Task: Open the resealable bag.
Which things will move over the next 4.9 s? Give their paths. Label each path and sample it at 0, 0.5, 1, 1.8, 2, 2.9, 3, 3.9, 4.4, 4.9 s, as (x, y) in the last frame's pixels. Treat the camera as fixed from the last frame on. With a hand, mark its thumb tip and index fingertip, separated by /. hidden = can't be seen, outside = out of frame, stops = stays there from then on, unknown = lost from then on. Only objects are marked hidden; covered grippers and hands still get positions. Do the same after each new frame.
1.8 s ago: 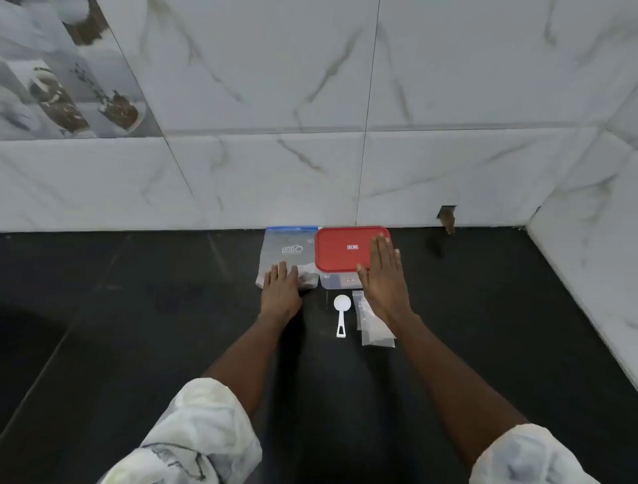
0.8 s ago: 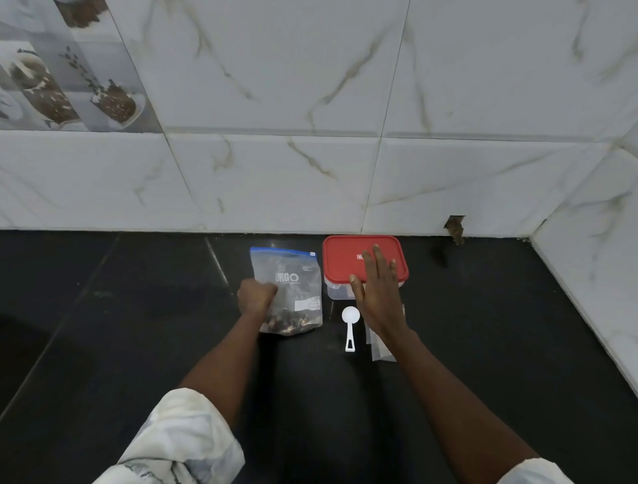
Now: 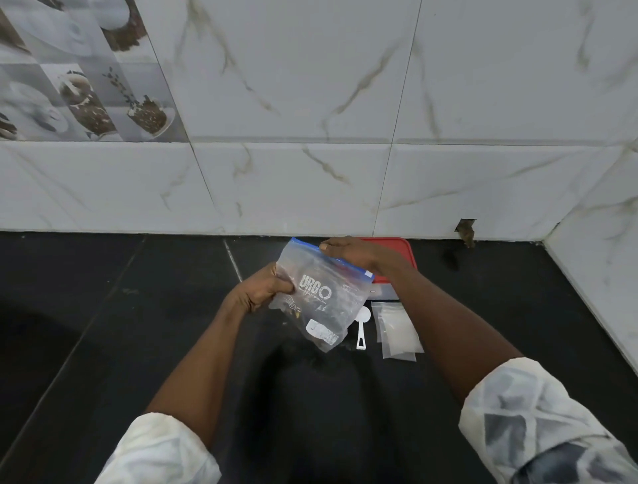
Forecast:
clear resealable bag with blue zipper: (321, 294) (323, 295) (318, 294) (325, 297) (328, 295) (335, 298) (336, 303) (334, 293) (336, 306) (336, 307)
left hand: (292, 296)/(307, 285) (308, 279)/(308, 266) (299, 261)/(299, 251) (360, 264)/(357, 260) (346, 261)/(344, 262) (324, 257)/(323, 267) (324, 267)/(325, 269) (301, 289)/(312, 285) (316, 289)/(327, 292) (314, 261)/(326, 289)
right hand: (321, 249)/(318, 256) (337, 269)/(334, 267) (358, 272)/(360, 266) (367, 259)/(366, 261) (372, 258)/(370, 262) (364, 269)/(361, 273) (362, 272)/(358, 277) (358, 281)/(350, 278) (340, 289)/(336, 289) (351, 283)/(347, 283)

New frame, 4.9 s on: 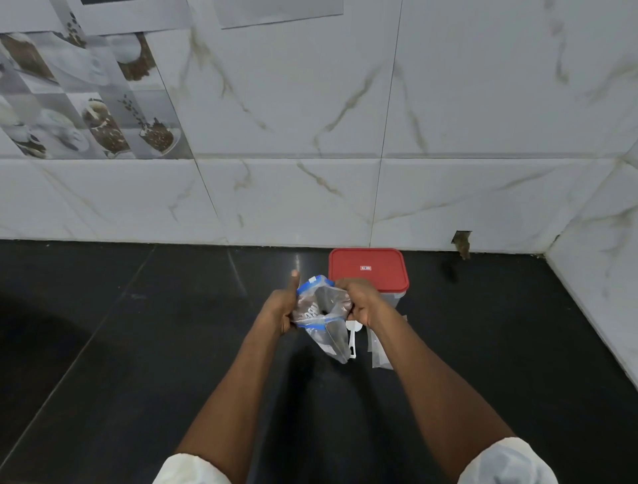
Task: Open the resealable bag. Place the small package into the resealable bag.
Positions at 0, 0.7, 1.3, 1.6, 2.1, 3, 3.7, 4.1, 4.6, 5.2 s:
clear resealable bag with blue zipper: (324, 314) (332, 312) (312, 302) (322, 312) (318, 320) (320, 327) (325, 332) (320, 329) (325, 329) (325, 332)
left hand: (304, 270)/(315, 296) (304, 286)/(318, 282) (291, 314)/(305, 303) (304, 292)/(301, 309) (288, 306)/(276, 296) (296, 325)/(306, 321) (310, 330)/(301, 310) (288, 325)/(291, 322) (307, 333)/(293, 306) (307, 323)/(308, 325)
right hand: (339, 292)/(333, 291) (351, 283)/(337, 290) (345, 301)/(334, 302) (351, 284)/(335, 298) (356, 307)/(351, 287) (344, 324)/(336, 317) (334, 320)/(339, 312) (353, 322)/(344, 305) (353, 312)/(353, 298) (348, 323)/(344, 324)

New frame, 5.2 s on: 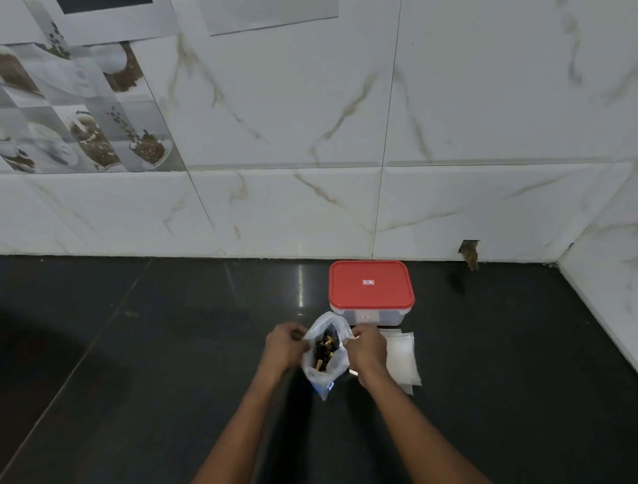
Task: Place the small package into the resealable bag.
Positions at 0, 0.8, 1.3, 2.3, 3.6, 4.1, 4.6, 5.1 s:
left hand: (307, 343)/(308, 345) (300, 357)/(310, 352) (316, 346)/(321, 333) (308, 331)/(321, 342) (306, 356)/(308, 356) (311, 364)/(298, 361) (307, 366)/(307, 350) (304, 359)/(311, 343)
right hand: (350, 342)/(346, 344) (351, 351)/(341, 343) (357, 347)/(346, 341) (348, 346)/(339, 345) (355, 353)/(347, 349) (341, 356)/(350, 347) (342, 360)/(336, 347) (348, 361)/(341, 348)

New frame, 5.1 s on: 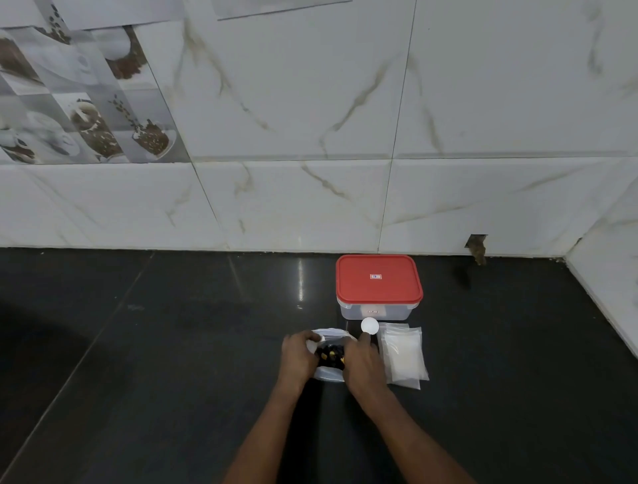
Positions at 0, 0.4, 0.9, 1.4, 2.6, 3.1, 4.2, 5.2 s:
clear resealable bag with blue zipper: (330, 354) (330, 355) (332, 360) (330, 359) (334, 364) (328, 361) (312, 347) (308, 342)
left hand: (310, 353)/(318, 338) (308, 349)/(317, 339) (310, 348)/(311, 348) (322, 364)/(321, 337) (322, 367)/(334, 360) (305, 352)/(309, 340) (285, 347)/(291, 326) (306, 356)/(321, 343)
right hand: (355, 356)/(348, 342) (351, 356)/(342, 342) (351, 356)/(345, 350) (348, 358)/(342, 343) (352, 355)/(348, 352) (352, 358)/(344, 343) (325, 348)/(328, 330) (410, 355)/(422, 339)

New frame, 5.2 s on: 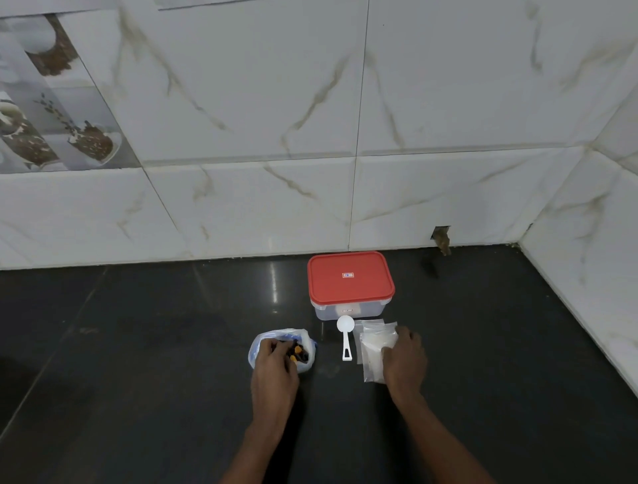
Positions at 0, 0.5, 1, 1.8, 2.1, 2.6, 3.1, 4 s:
white plastic measuring spoon: (346, 334) (346, 334) (346, 334) (346, 334) (346, 333) (345, 332) (345, 331) (282, 345)
small clear zip pouch: (378, 353) (372, 355) (348, 365) (340, 363) (327, 358) (319, 363) (262, 369) (265, 387)
left hand: (283, 363)/(298, 348) (319, 344)/(323, 355) (343, 356)/(342, 353) (358, 382)/(344, 339) (345, 369)/(324, 335) (339, 370)/(322, 343) (278, 360)/(263, 345) (273, 375)/(263, 364)
right hand: (387, 350)/(398, 332) (379, 345)/(380, 342) (355, 361)/(352, 359) (354, 342)/(347, 336) (339, 341)/(335, 331) (328, 346)/(325, 335) (344, 347)/(349, 346) (300, 372)/(293, 361)

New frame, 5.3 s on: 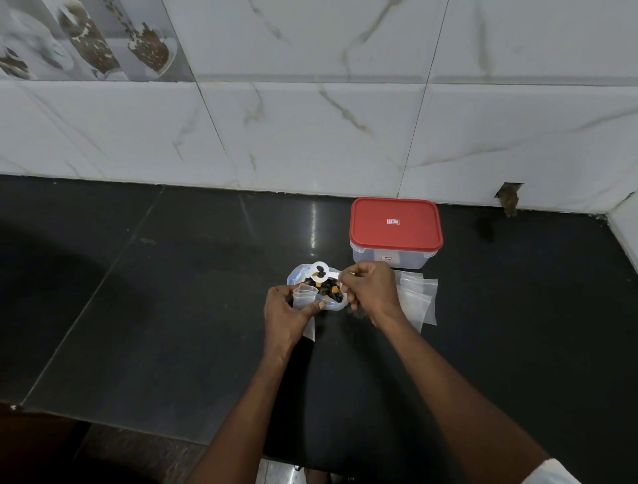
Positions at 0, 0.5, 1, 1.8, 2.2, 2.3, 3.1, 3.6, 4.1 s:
white plastic measuring spoon: (328, 272) (313, 290) (315, 298) (334, 277) (332, 286) (329, 288) (334, 292) (335, 292) (345, 294)
small clear zip pouch: (306, 308) (303, 308) (308, 312) (297, 309) (312, 314) (314, 315) (315, 335) (329, 336) (350, 315)
left hand: (323, 303)/(303, 291) (317, 297)/(300, 286) (334, 322)/(300, 298) (320, 305)/(294, 302) (297, 299)/(286, 292) (301, 299)/(289, 298) (312, 313)/(316, 321) (325, 317)/(328, 314) (328, 311)/(327, 309)
right hand: (343, 277)/(341, 281) (330, 303)/(327, 297) (330, 313)/(326, 307) (343, 288)/(339, 284) (341, 292)/(342, 295) (339, 296)/(340, 296) (345, 295)/(342, 291) (344, 297)/(343, 296) (352, 297)/(348, 301)

